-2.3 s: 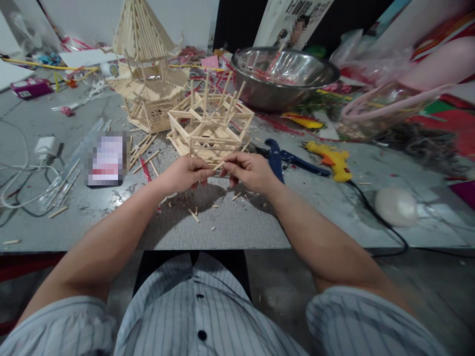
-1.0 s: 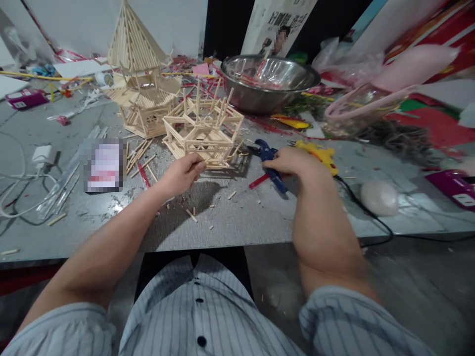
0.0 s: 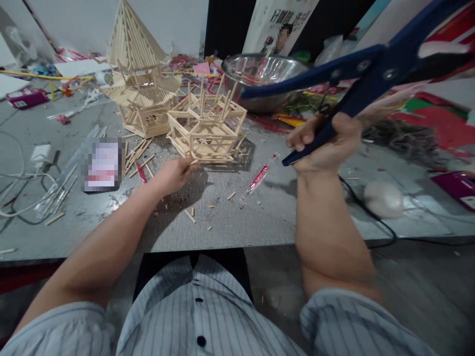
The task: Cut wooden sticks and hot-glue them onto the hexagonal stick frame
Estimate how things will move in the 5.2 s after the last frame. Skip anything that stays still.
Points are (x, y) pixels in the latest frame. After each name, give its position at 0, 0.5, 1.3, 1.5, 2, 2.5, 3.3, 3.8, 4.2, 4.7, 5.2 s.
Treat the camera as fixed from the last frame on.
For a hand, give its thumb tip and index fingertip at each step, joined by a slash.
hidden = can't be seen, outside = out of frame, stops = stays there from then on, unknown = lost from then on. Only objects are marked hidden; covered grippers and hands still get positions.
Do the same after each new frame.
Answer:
blue pipe cutter: (263, 136) (241, 129) (242, 131) (221, 150) (216, 158) (215, 158) (212, 159) (212, 158) (225, 147) (209, 177) (209, 188)
short wooden stick: (193, 162) (197, 157) (189, 146) (194, 144) (200, 154) (198, 156) (199, 155) (199, 153) (196, 146) (185, 140) (195, 121)
left hand: (197, 166)/(193, 174) (204, 151)/(200, 172) (195, 149)/(191, 159) (194, 148)/(192, 162) (199, 160)/(198, 167) (200, 160)/(201, 167) (202, 156)/(201, 160) (202, 156)/(199, 163) (195, 150)/(200, 150) (182, 141)/(179, 146) (189, 133)/(190, 133)

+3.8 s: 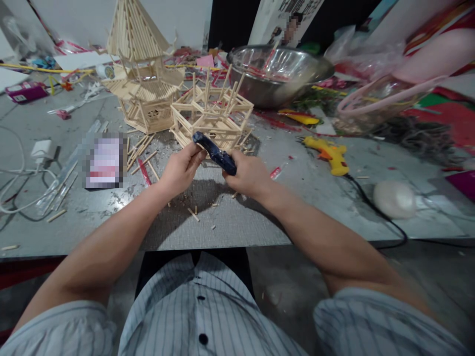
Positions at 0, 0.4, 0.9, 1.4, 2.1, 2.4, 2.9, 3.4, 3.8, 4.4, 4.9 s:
blue pipe cutter: (216, 154) (230, 144) (212, 175) (213, 186) (212, 180) (212, 180) (212, 180) (212, 180) (212, 180) (214, 182) (222, 161)
short wooden stick: (203, 149) (199, 142) (189, 135) (198, 116) (213, 112) (211, 112) (215, 112) (217, 113) (222, 107) (219, 136) (169, 115)
left hand: (207, 153)/(203, 160) (199, 147)/(204, 147) (185, 136)/(182, 141) (192, 129)/(194, 128) (198, 117)/(198, 114) (195, 112)/(196, 117) (198, 113)/(206, 115) (199, 113)/(205, 116) (210, 109)/(211, 105) (210, 137)/(206, 145) (168, 122)/(172, 139)
right hand: (224, 173)/(223, 161) (232, 162)/(232, 145) (215, 189)/(216, 164) (213, 172)/(211, 163) (226, 114)/(224, 117) (225, 113)/(224, 120) (226, 112)/(226, 118) (228, 114)/(226, 119) (233, 109)/(231, 114) (226, 195)/(236, 189) (236, 177)/(238, 175)

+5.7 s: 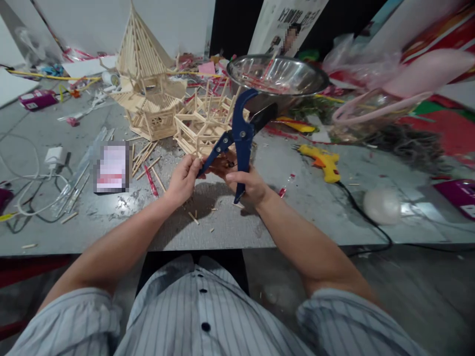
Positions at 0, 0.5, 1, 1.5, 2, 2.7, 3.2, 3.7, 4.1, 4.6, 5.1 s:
blue pipe cutter: (240, 133) (219, 156) (214, 164) (213, 164) (212, 164) (212, 165) (211, 165) (223, 154) (238, 144) (249, 91) (235, 94)
short wooden stick: (197, 156) (197, 153) (195, 159) (195, 161) (195, 160) (193, 159) (193, 159) (197, 157) (216, 164) (215, 125) (221, 124)
left hand: (202, 159)/(201, 171) (196, 160)/(196, 165) (195, 164)/(200, 166) (198, 163)/(198, 169) (197, 162)/(195, 169) (198, 161)/(195, 169) (199, 162)/(197, 168) (198, 161)/(196, 163) (211, 166)/(211, 167) (200, 124)/(200, 127) (214, 122)/(210, 126)
right hand: (221, 175)/(205, 156) (224, 175)/(223, 154) (222, 181)/(219, 157) (221, 183)/(219, 163) (220, 183)/(220, 169) (220, 182)/(219, 169) (220, 182)/(219, 171) (224, 172)/(224, 162) (219, 166)/(219, 161) (236, 125)/(241, 116) (224, 120)/(232, 111)

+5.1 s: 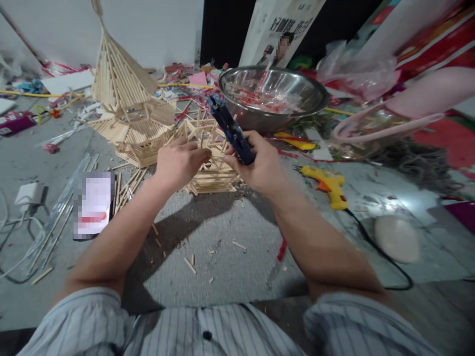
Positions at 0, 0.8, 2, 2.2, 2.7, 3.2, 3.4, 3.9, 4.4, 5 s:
blue pipe cutter: (232, 130) (233, 127) (239, 129) (237, 129) (231, 140) (231, 143) (230, 143) (248, 126) (233, 141) (233, 143)
short wooden stick: (217, 158) (218, 154) (215, 154) (216, 154) (214, 153) (213, 153) (213, 153) (214, 142) stops
left hand: (209, 156)/(205, 157) (201, 155)/(201, 156) (200, 153)/(201, 154) (201, 153)/(200, 155) (201, 154)/(205, 149) (201, 154)/(206, 139) (203, 154)/(206, 142) (210, 146)/(210, 147) (203, 144)/(205, 150) (207, 145)/(205, 152)
right hand: (221, 158)/(229, 145) (229, 155)/(232, 139) (235, 163)/(229, 155) (235, 165)/(228, 157) (236, 171)/(227, 160) (237, 172)/(227, 160) (237, 173)/(226, 161) (247, 157)/(243, 130) (247, 154)/(246, 125) (246, 157)/(243, 134)

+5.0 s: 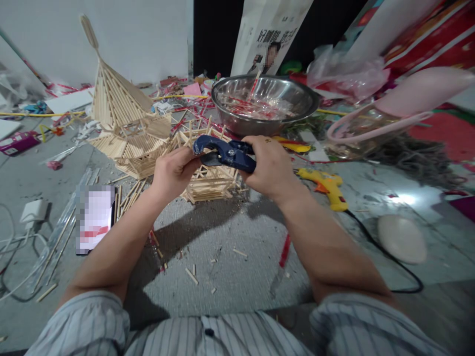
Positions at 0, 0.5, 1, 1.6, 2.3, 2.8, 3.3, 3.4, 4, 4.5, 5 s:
blue pipe cutter: (226, 153) (226, 155) (224, 155) (258, 130) (251, 155) (276, 180) stops
short wooden stick: (203, 154) (203, 156) (203, 157) (204, 155) (201, 157) (206, 163) (194, 152) (199, 161) (206, 162) stops
left hand: (201, 158)/(200, 164) (205, 159)/(206, 161) (201, 158)/(205, 159) (197, 159)/(200, 160) (196, 160)/(197, 161) (198, 161)/(199, 161) (187, 157)/(192, 157) (181, 157)/(186, 159) (193, 163)/(192, 162) (195, 160)/(193, 161) (194, 158)/(193, 156)
right hand: (241, 166)/(236, 145) (237, 169)/(236, 152) (234, 171)/(233, 154) (250, 149)/(261, 143) (247, 164)/(266, 155) (240, 150)/(239, 147) (216, 162)/(216, 165) (217, 163)/(217, 165) (217, 162)/(214, 164) (220, 162)/(216, 163) (222, 161)/(221, 163)

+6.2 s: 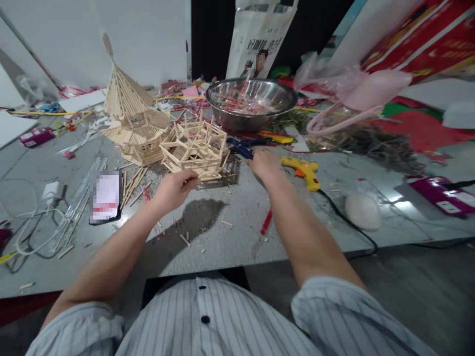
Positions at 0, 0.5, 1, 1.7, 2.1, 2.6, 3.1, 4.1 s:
blue pipe cutter: (243, 149) (252, 136) (244, 146) (225, 169) (226, 172) (203, 186) stops
short wooden stick: (202, 177) (197, 191) (195, 199) (210, 213) (193, 191) (184, 189) stops
left hand: (195, 180)/(196, 182) (196, 194)/(195, 197) (198, 201)/(197, 199) (211, 215)/(210, 218) (194, 196)/(194, 200) (185, 193)/(189, 194) (185, 192)/(186, 199) (185, 190)/(188, 193)
right hand: (248, 161)/(254, 156) (259, 150)/(263, 151) unknown

